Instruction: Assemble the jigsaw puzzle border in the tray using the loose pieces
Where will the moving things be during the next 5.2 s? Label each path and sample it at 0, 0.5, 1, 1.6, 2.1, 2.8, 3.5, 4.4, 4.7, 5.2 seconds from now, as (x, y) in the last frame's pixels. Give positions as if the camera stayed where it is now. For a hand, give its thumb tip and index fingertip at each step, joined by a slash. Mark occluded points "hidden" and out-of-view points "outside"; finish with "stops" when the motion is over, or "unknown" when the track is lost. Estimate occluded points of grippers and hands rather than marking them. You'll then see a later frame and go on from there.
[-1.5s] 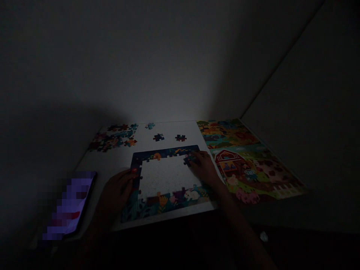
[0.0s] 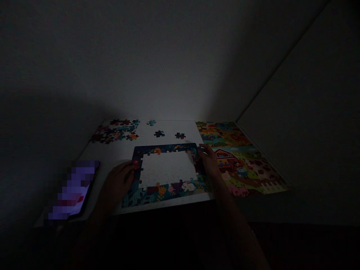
teal jigsaw piece: (201, 148) (190, 156) (194, 155) (200, 148) (193, 154) (196, 150) (143, 137) stops
pink and teal jigsaw piece: hidden hidden hidden hidden hidden hidden (119, 137) (118, 141) (140, 169) (150, 182)
left hand: (133, 172)/(138, 167) (133, 172)/(137, 167) (161, 168)/(166, 163) (175, 195)/(178, 185) (174, 196)/(179, 186) (159, 199)/(167, 189) (134, 205)/(140, 195) (135, 206)/(141, 196) stops
right hand: (199, 151)/(200, 146) (195, 153)/(194, 151) (197, 152)/(198, 150) (200, 152)/(201, 144) (197, 155)/(197, 148) (197, 154)/(197, 147) (146, 137)/(144, 134) (115, 143)/(122, 140) (144, 170)/(146, 165) (153, 179)/(153, 174)

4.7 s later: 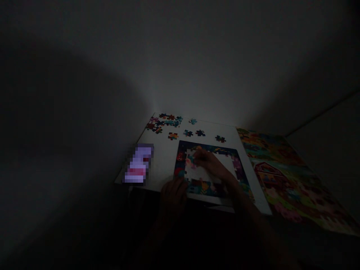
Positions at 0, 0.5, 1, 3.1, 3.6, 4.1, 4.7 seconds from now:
pink and teal jigsaw piece: (191, 160) (198, 174) (197, 168) (210, 129) stops
dark reddish-brown jigsaw piece: (150, 127) (150, 127) (150, 127) (150, 127) (150, 127) (150, 127) (161, 132)
left hand: (183, 191)/(188, 184) (183, 193)/(187, 184) (182, 201)/(186, 188) unknown
right hand: (193, 162)/(194, 158) (200, 172)/(198, 168) (202, 169)/(199, 167) (208, 128)/(207, 126) (155, 133)/(155, 133) (153, 128)/(155, 126) (160, 135)/(160, 129)

